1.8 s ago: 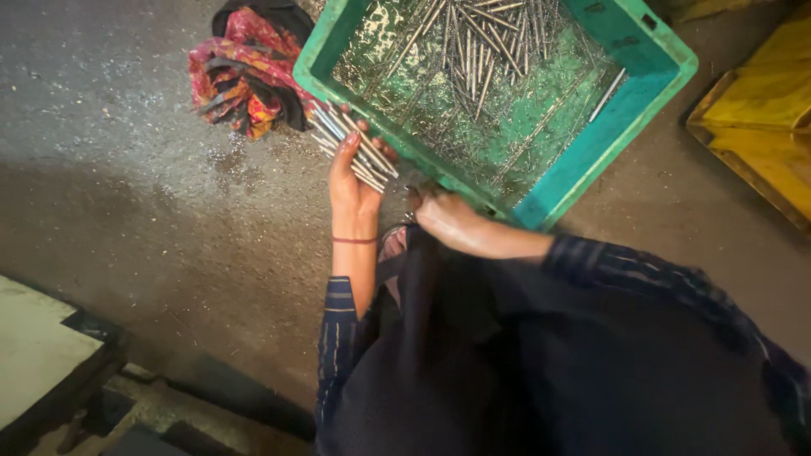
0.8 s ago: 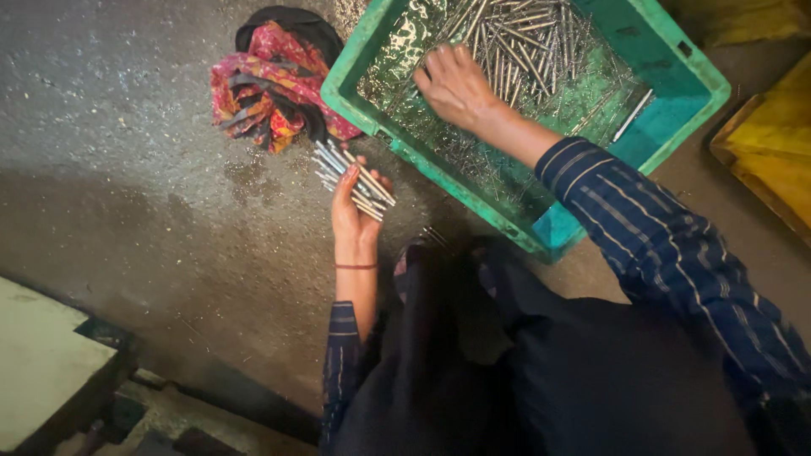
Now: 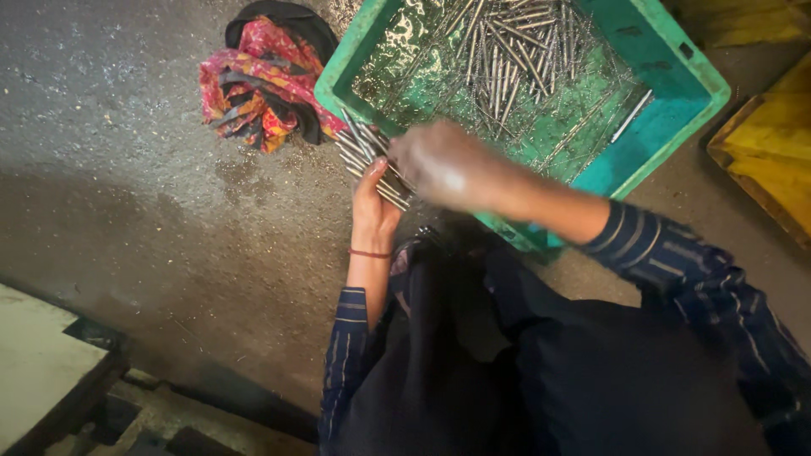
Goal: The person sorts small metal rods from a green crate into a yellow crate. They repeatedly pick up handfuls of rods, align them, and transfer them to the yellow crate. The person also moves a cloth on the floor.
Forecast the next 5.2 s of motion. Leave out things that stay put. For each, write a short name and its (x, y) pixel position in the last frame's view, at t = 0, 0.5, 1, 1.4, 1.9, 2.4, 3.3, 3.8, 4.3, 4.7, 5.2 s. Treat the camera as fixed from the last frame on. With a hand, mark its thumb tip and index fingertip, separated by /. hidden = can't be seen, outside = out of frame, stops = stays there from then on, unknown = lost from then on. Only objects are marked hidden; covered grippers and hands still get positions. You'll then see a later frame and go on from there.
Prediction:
bundle of metal rods: (374, 162) (379, 176) (390, 173) (418, 161) (425, 163) (425, 164) (423, 169) (424, 169) (420, 175) (425, 174) (424, 169)
few metal rods: hidden hidden hidden hidden hidden (605, 61) (541, 111) (555, 92) (525, 42) (511, 58) (555, 126)
left hand: (383, 163)/(378, 137) (380, 173)/(372, 144) (393, 174)/(387, 140) (428, 169)/(429, 136) (432, 173)/(427, 133) (431, 169)/(438, 149) (430, 176)/(435, 158) stops
right hand: (415, 156)/(410, 148) (474, 32)/(466, 24) outside/(503, 1) (457, 178)/(452, 143) (604, 83)/(615, 67) (581, 61)/(610, 30) (540, 130)/(563, 121) (540, 77)/(534, 93) (505, 56)/(536, 30) (501, 72)/(527, 67) (536, 149)/(528, 135)

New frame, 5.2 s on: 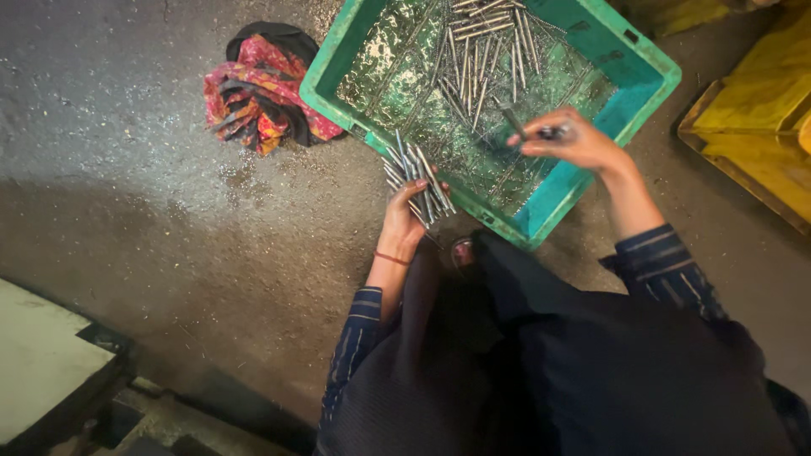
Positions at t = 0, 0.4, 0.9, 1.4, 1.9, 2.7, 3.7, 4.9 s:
bundle of metal rods: (417, 179) (417, 178) (404, 132) hidden hidden hidden hidden hidden
few metal rods: (539, 130) (565, 119) (686, 180) outside hidden hidden hidden hidden
left hand: (423, 182)/(429, 166) (422, 177)/(432, 164) (419, 133)/(429, 117) unknown
right hand: (522, 153)/(515, 142) (558, 117)/(551, 120) (738, 158)/(707, 158) outside (639, 81)/(640, 72) (469, 173)/(458, 152) (477, 168)/(480, 173) (517, 192)/(511, 186)

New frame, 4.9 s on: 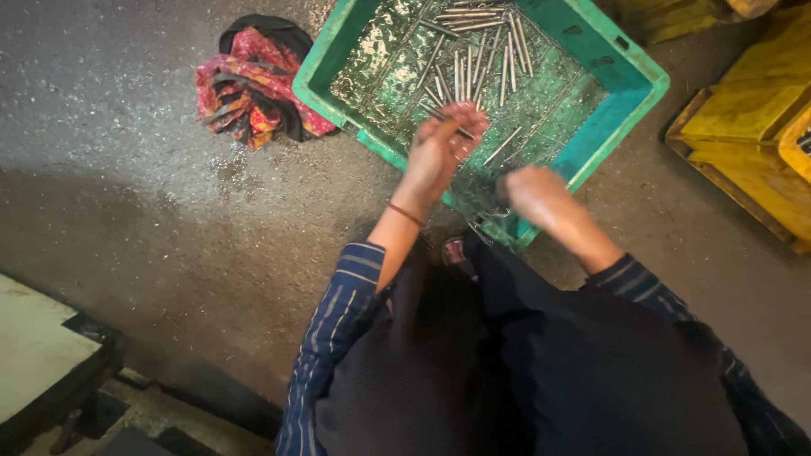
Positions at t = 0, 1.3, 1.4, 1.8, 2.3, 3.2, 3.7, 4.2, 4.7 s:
bundle of metal rods: (449, 123) (445, 151) (444, 149) (444, 151) (436, 149) (436, 149) (443, 154) stops
left hand: (459, 115)/(470, 108) (469, 145)/(470, 137) (467, 142)/(471, 134) (448, 129)/(461, 120) (452, 134)/(456, 122) (426, 116)/(445, 125) (436, 120)/(446, 126) (440, 122)/(450, 126) (453, 126)/(449, 129)
right hand: (509, 192)/(503, 186) (505, 149)/(506, 147) (503, 152)/(504, 146) (521, 103)/(509, 102) (469, 131)/(489, 122) (473, 106)/(488, 112) (457, 94)/(482, 96) (474, 117)/(485, 120) (475, 142)/(478, 135)

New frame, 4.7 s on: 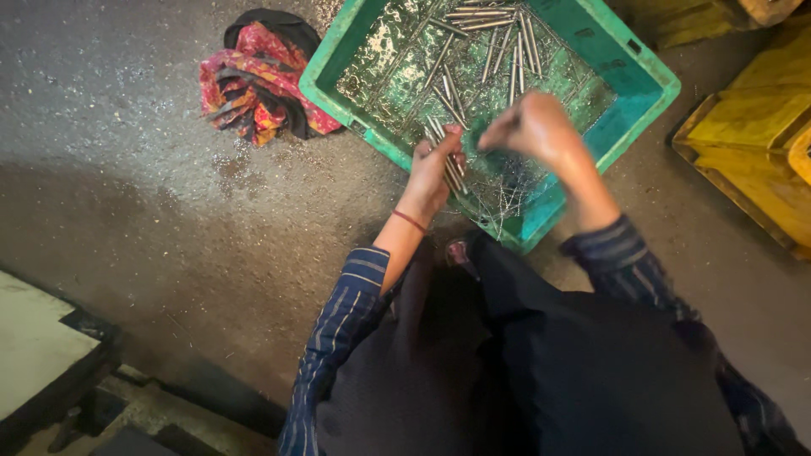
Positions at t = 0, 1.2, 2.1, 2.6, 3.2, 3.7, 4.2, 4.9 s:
left hand: (457, 125)/(454, 128) (451, 121)/(457, 132) (457, 124)/(456, 134) (457, 126)/(456, 137) (453, 123)/(453, 134) (460, 130)/(462, 128) (453, 133)/(459, 122) (465, 146)/(463, 138)
right hand: (479, 142)/(483, 135) (471, 121)/(481, 115) (520, 47)/(527, 44) (497, 80)/(518, 85) (540, 51)/(546, 44) (545, 43)/(535, 58) (465, 155)/(458, 135) (492, 35)/(490, 9)

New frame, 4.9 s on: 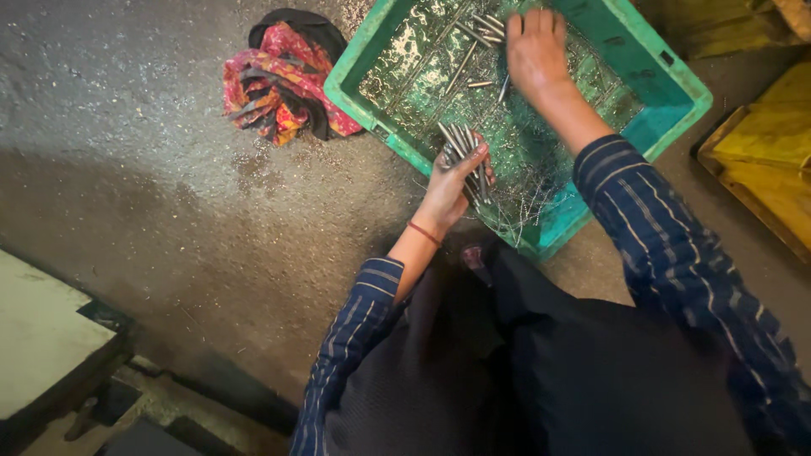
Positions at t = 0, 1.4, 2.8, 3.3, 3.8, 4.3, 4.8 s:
left hand: (483, 149)/(480, 141) (473, 139)/(475, 133) (470, 139)/(471, 129) (479, 147)/(472, 136) stops
right hand: (514, 38)/(513, 11) (497, 179)/(498, 156) (499, 117)/(498, 114) (537, 76)/(537, 67) (523, 67)/(523, 52) (488, 61)/(510, 54) (470, 98)/(476, 85)

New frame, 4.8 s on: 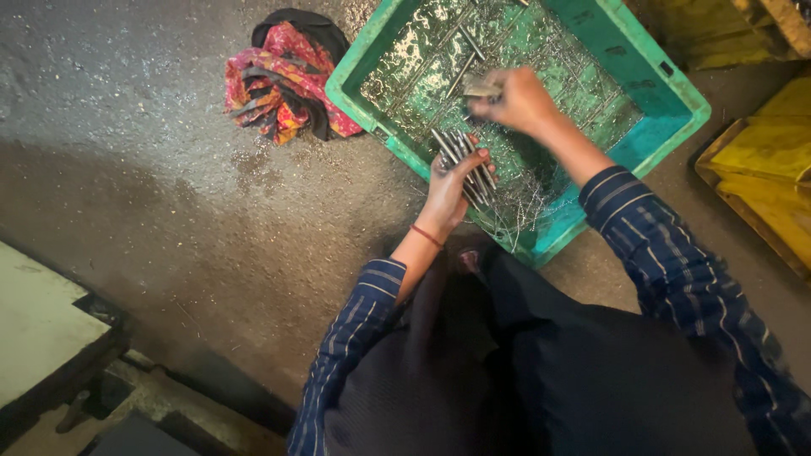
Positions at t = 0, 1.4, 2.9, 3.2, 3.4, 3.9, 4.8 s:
green plastic crate: (517, 96) (517, 96) (517, 96) (517, 96) (517, 96) (493, 86) (494, 98)
bundle of metal rods: (464, 167) (471, 171) outside hidden hidden hidden hidden
left hand: (482, 153)/(478, 142) (489, 159)/(483, 145) outside unknown
right hand: (472, 102)/(477, 89) (529, 99)/(546, 83) outside (703, 252)/(710, 229) (570, 198)/(580, 177) (572, 120)/(587, 102) (738, 142)/(728, 134)

